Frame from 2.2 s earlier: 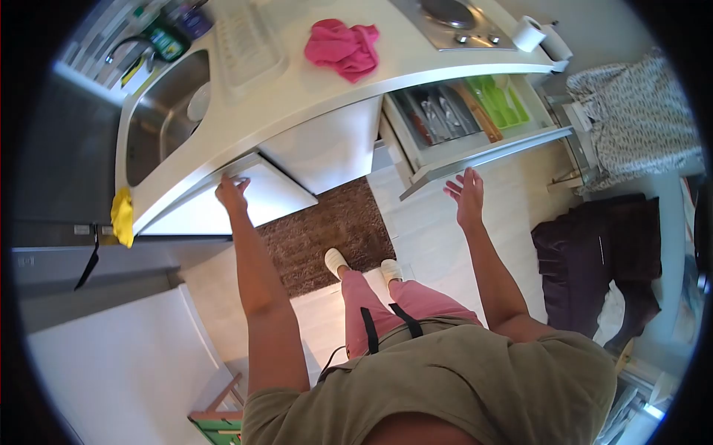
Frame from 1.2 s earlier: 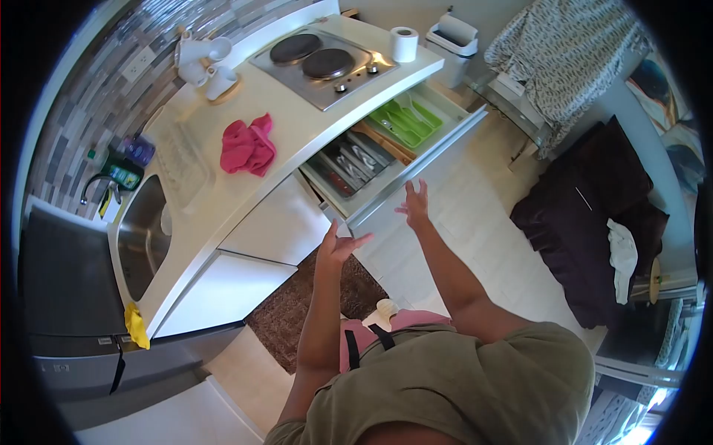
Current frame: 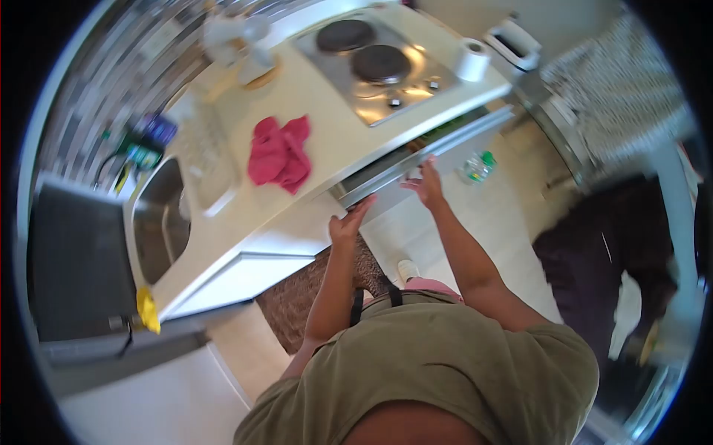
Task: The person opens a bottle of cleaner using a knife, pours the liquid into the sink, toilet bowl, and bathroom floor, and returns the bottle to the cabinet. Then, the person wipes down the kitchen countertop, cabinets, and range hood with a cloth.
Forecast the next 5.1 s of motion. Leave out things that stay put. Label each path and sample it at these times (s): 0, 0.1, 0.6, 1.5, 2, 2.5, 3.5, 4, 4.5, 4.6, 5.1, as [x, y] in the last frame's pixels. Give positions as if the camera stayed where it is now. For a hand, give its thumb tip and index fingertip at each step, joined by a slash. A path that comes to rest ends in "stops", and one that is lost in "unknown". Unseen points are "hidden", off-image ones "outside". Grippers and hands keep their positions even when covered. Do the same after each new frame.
pink cloth: [280, 152] [280, 152] [278, 142] [202, 263] [152, 292] [64, 311] hidden hidden hidden hidden hidden
cutlery drawer: [421, 158] [421, 154] [414, 156] [384, 149] stops
left hand: [333, 212]/[361, 195] [334, 208]/[358, 192] [307, 136]/[288, 129] [205, 276]/[197, 271] [140, 306]/[138, 299] [122, 359]/[116, 356] [47, 296]/[45, 292] [36, 285]/[33, 277] unknown
right hand: [426, 154]/[418, 154] [426, 150]/[415, 153] [422, 134]/[407, 138] [295, 205]/[284, 208] [144, 317]/[136, 292] [52, 315]/[45, 295] unknown

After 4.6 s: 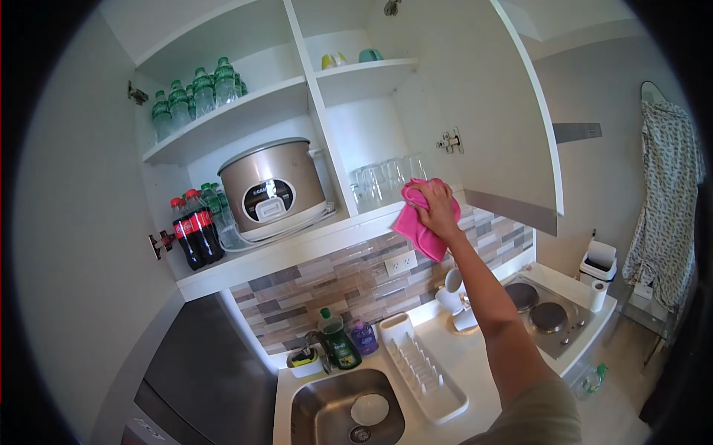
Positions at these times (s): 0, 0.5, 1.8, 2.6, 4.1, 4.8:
pink cloth: [426, 218] [431, 220] [422, 205] [293, 203] [414, 225] [357, 270]
wide white wall cabinet door: [91, 228] [135, 245] [322, 98] stops
narrow white wall cabinet door: [498, 117] [498, 117] [418, 140] [396, 163] stops
right hand: [415, 201]/[412, 184] [424, 205]/[421, 186] [411, 196]/[419, 164] [283, 199]/[264, 200] [424, 205]/[417, 195] [358, 264]/[364, 246]

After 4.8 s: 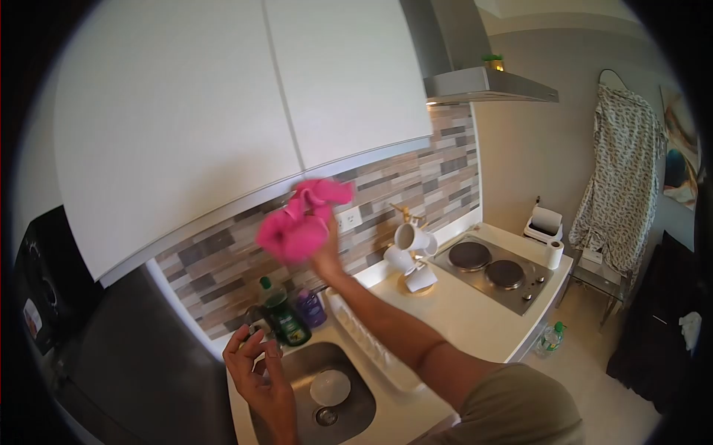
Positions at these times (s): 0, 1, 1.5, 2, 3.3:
pink cloth: [301, 219] [535, 64] [535, 82] [527, 79] [541, 80]
small plant in gold pot: [494, 62] [495, 60] [496, 60] [493, 53] [542, 80]
left hand: [269, 344]/[261, 332] [548, 72]/[549, 64] [504, 72]/[484, 52] [501, 53]/[491, 47] [556, 79]/[549, 73]
right hand: [303, 211]/[309, 189] [543, 63]/[534, 49] [533, 79]/[530, 77] [529, 77]/[520, 77] [534, 80]/[525, 76]

